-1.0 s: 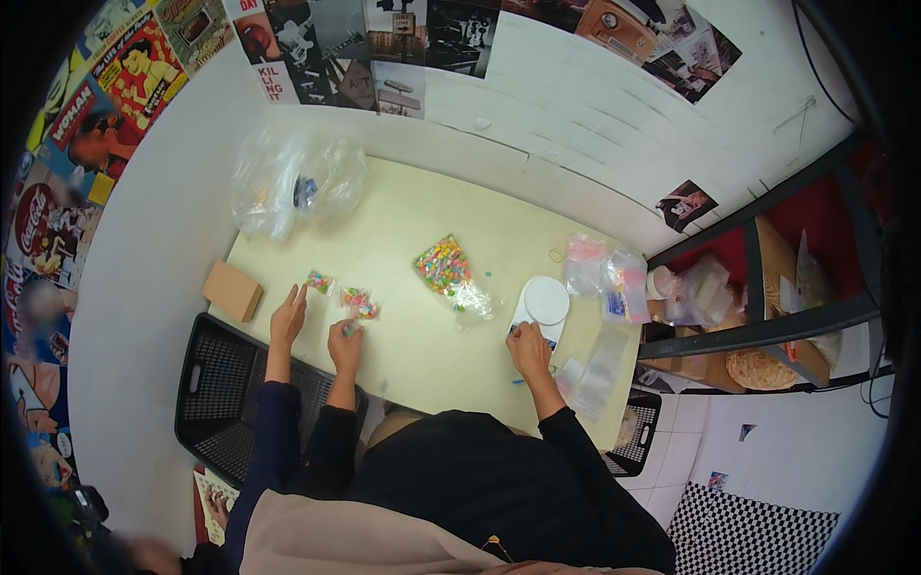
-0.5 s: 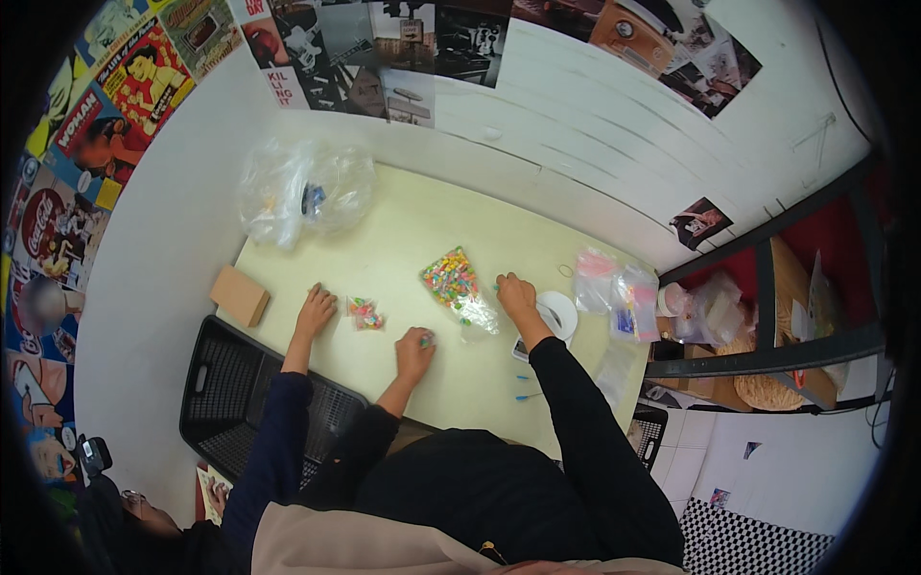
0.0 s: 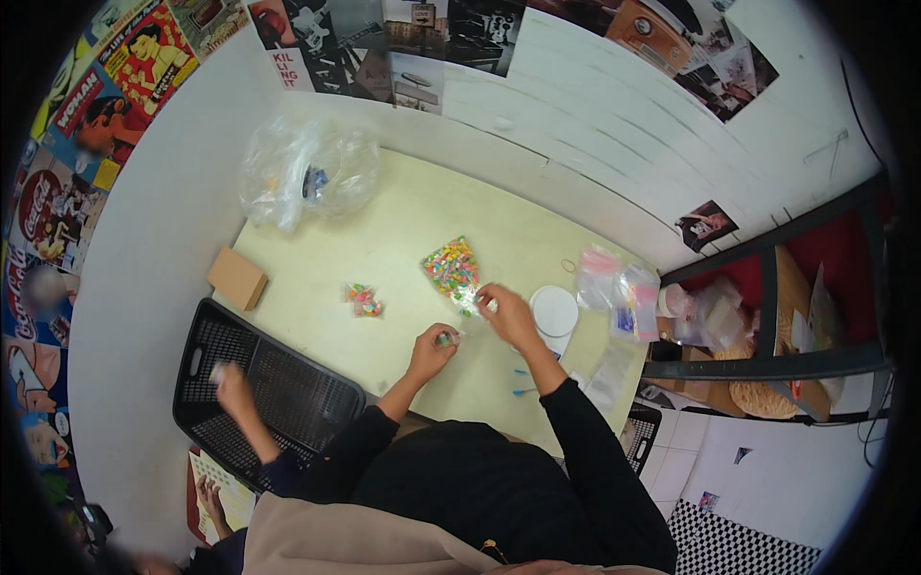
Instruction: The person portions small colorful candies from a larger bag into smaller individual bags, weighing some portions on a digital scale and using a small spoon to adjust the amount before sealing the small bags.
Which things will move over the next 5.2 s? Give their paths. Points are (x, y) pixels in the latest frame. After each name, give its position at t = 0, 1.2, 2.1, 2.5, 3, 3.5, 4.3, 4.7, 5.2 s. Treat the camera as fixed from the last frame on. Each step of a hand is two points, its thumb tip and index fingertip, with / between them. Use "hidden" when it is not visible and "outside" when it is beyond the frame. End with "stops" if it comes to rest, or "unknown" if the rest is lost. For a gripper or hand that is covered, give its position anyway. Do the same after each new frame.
small clear bag of colorful candies: (445, 339) (430, 349) (461, 367) (467, 375) (472, 376) (393, 316) stops
small empty zip bag: hidden hidden hidden hidden hidden (571, 393) (591, 389) (592, 392) (492, 443)
left hand: (455, 344)/(456, 334) (444, 359)/(441, 347) (474, 348)/(474, 351) (472, 361)/(469, 361) (475, 362)/(473, 361) (381, 308)/(382, 306) (453, 349)/(455, 340) (533, 391)/(533, 382) (492, 444)/(495, 443)
right hand: (481, 306)/(482, 296) (457, 345)/(458, 338) (479, 357)/(483, 351) (484, 363)/(486, 361) (496, 369)/(499, 367) (563, 404)/(569, 395) (590, 386)/(590, 387) (591, 385)/(592, 386) (506, 446)/(509, 443)

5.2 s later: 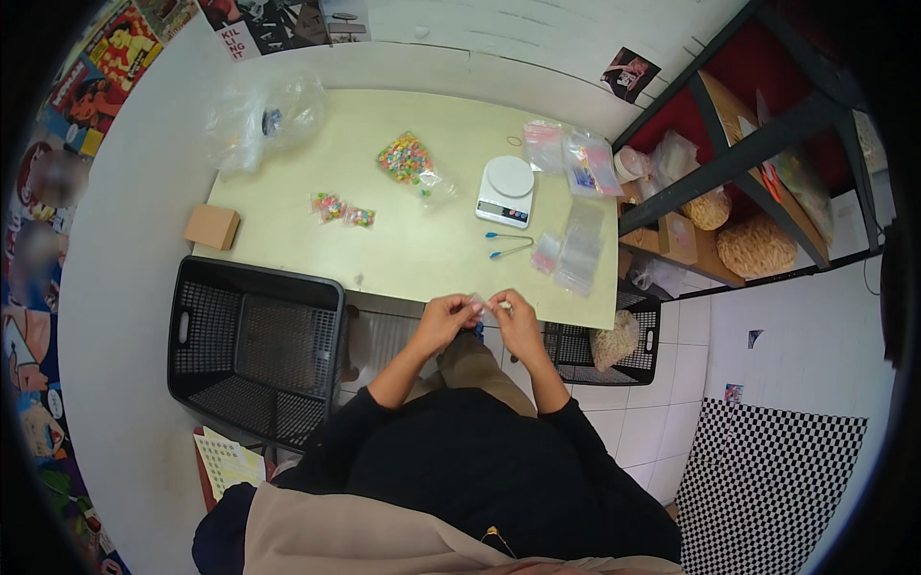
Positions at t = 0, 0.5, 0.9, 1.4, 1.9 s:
small empty zip bag: (478, 306) (474, 375) (469, 363) (460, 370) (461, 365)
left hand: (477, 305)/(481, 308) (475, 371)/(466, 377) (470, 358)/(469, 359) (457, 365)/(451, 367) (456, 361)/(446, 368)
right hand: (492, 304)/(495, 303) (473, 381)/(479, 372) (479, 357)/(482, 354) (468, 372)/(470, 364) (470, 365)/(469, 361)

